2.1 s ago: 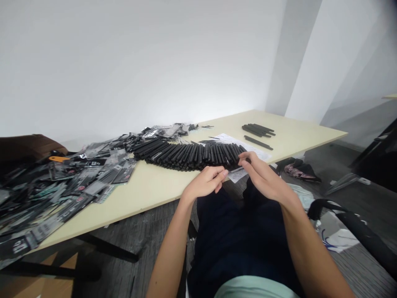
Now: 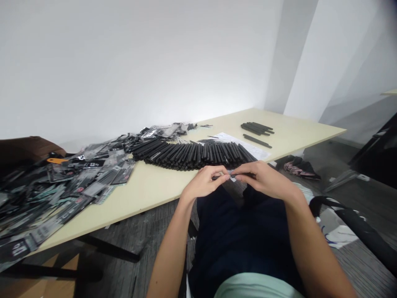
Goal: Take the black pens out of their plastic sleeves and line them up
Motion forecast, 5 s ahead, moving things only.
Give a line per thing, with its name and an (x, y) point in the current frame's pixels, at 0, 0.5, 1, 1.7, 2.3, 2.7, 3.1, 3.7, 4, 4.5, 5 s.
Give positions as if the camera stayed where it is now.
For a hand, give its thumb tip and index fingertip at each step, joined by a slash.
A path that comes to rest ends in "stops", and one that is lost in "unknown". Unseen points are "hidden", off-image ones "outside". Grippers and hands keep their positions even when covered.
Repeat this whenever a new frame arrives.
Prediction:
black pen: (231, 173) (225, 172) (227, 172) (234, 172) (231, 171) (232, 172) (232, 171) (233, 168) (231, 166) (234, 165) (238, 166)
left hand: (231, 177)/(230, 181) (226, 168)/(226, 175) (227, 172)/(229, 177) (231, 172)/(226, 183) (231, 168)/(225, 180) (233, 173)/(230, 176) (232, 172)/(230, 174) (229, 169)/(225, 170) (226, 165)/(222, 168) (225, 163)/(220, 169) (228, 167)/(222, 174)
right hand: (236, 177)/(229, 178) (226, 179)/(224, 177) (228, 178)/(226, 180) (238, 175)/(234, 176) (235, 173)/(236, 176) (236, 172)/(242, 181) (237, 175)/(237, 176) (243, 164)/(252, 178) (245, 163)/(242, 166) (250, 158)/(252, 170) (253, 156)/(257, 171)

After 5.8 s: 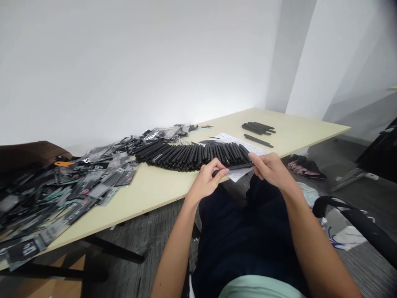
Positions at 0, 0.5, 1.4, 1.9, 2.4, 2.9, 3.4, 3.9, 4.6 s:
black pen: (236, 167) (233, 163) (235, 167) (232, 171) (231, 173) (231, 174) (232, 172) (260, 143) (249, 154)
left hand: (228, 169)/(223, 173) (226, 165)/(221, 171) (229, 170)/(225, 177) (231, 173)/(227, 182) (230, 175)/(225, 185) (230, 178)/(226, 187) (233, 176)/(228, 176) (232, 172)/(228, 180) (233, 177)/(228, 183)
right hand: (249, 155)/(260, 177) (246, 159)/(243, 157) (246, 160)/(257, 175) (234, 169)/(236, 174) (233, 174)/(236, 178) (232, 175)/(237, 182) (244, 170)/(248, 179) (276, 146)/(274, 150) (253, 154)/(255, 156)

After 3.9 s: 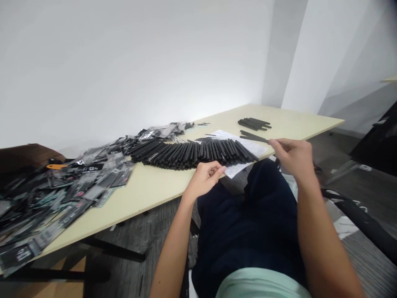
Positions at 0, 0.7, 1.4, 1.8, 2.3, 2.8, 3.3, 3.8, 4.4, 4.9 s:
black pen: (256, 139) (245, 150) (245, 149) (246, 150) (248, 151) (248, 151) (248, 151) (248, 151) hidden hidden
black pen: (252, 135) (252, 135) (252, 135) (252, 135) (252, 135) (252, 136) (257, 143) (252, 143) (245, 150) (232, 167)
right hand: (270, 142)/(269, 146) (248, 151)/(250, 153) (247, 152)/(244, 149) (246, 152)/(246, 151) (261, 144)/(259, 140) (263, 146)/(258, 145) (267, 147)/(265, 145) (268, 146)/(265, 144) (263, 142)/(261, 143) (235, 163)/(234, 166)

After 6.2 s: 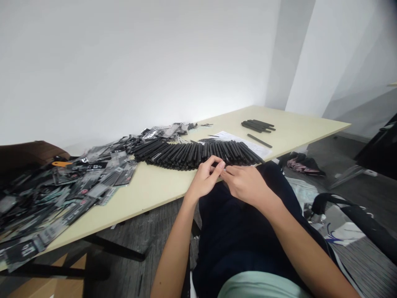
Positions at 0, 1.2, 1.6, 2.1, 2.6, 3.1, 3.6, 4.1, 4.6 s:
black pen: (222, 168) (232, 170) (232, 171) (231, 173) (234, 172) (233, 171) stops
left hand: (225, 163)/(224, 168) (232, 172)/(228, 177) (232, 173)/(229, 174) (233, 175)/(232, 176) (230, 172)/(219, 183) (228, 170)/(219, 184) (233, 174)/(230, 177) (230, 171)/(225, 184) (232, 175)/(228, 176)
right hand: (227, 176)/(221, 175) (236, 175)/(239, 170) (239, 172)/(237, 174) (237, 175)/(232, 172) (241, 171)/(240, 177) (241, 172)/(236, 172) (239, 172)/(235, 173) stops

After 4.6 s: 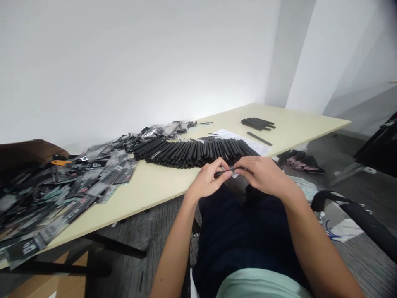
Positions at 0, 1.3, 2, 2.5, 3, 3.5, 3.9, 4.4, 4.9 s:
black pen: (230, 170) (231, 170) (230, 171) (232, 169) (231, 171) (231, 169) (231, 168) (227, 171) (218, 173)
left hand: (232, 173)/(228, 174) (233, 173)/(230, 172) (234, 174)/(230, 172) (231, 170)/(228, 181) (233, 175)/(228, 176) (230, 169)/(225, 180) (228, 166)/(223, 180) (232, 172)/(221, 181) (230, 167)/(221, 179)
right hand: (237, 170)/(235, 173) (239, 168)/(238, 170) (241, 169)/(238, 170) (240, 170)/(239, 174) (240, 171)/(240, 175) (240, 170)/(239, 175) (245, 164)/(241, 168) (237, 173)/(233, 172) (255, 165)/(255, 169)

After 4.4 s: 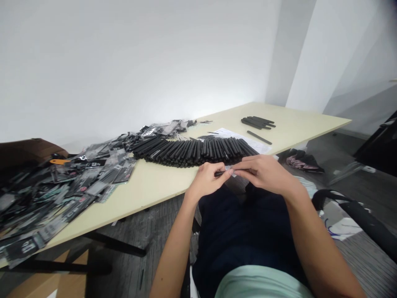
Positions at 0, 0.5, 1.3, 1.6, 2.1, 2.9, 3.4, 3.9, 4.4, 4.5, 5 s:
black pen: (227, 170) (218, 171) (216, 166) (211, 164) (218, 171) (224, 176) (224, 176) (223, 176) (222, 175) (221, 176) (220, 172)
thin pen refill: hidden (242, 165) (242, 161) (234, 158) (219, 128) hidden hidden hidden hidden hidden hidden
thin pen refill: (213, 132) (213, 132) (213, 132) (213, 132) (213, 132) (213, 132) (214, 132) (215, 127) (212, 118) (216, 125) (238, 145)
left hand: (232, 171)/(221, 180) (229, 166)/(220, 178) (224, 160)/(222, 170) (219, 157)/(218, 167) (231, 168)/(226, 177) (232, 173)/(228, 178) (232, 173)/(228, 178) (232, 173)/(228, 178) (232, 173)/(227, 180) (231, 173)/(227, 181) (231, 170)/(230, 175)
right hand: (237, 171)/(232, 171) (255, 163)/(254, 168) (260, 159)/(261, 161) (250, 159)/(250, 161) (231, 126)/(233, 128) (220, 134)/(221, 133) (222, 136)/(222, 136) (224, 129)/(224, 130) (230, 122)/(227, 122) (237, 128)/(234, 130) (257, 143)/(254, 146)

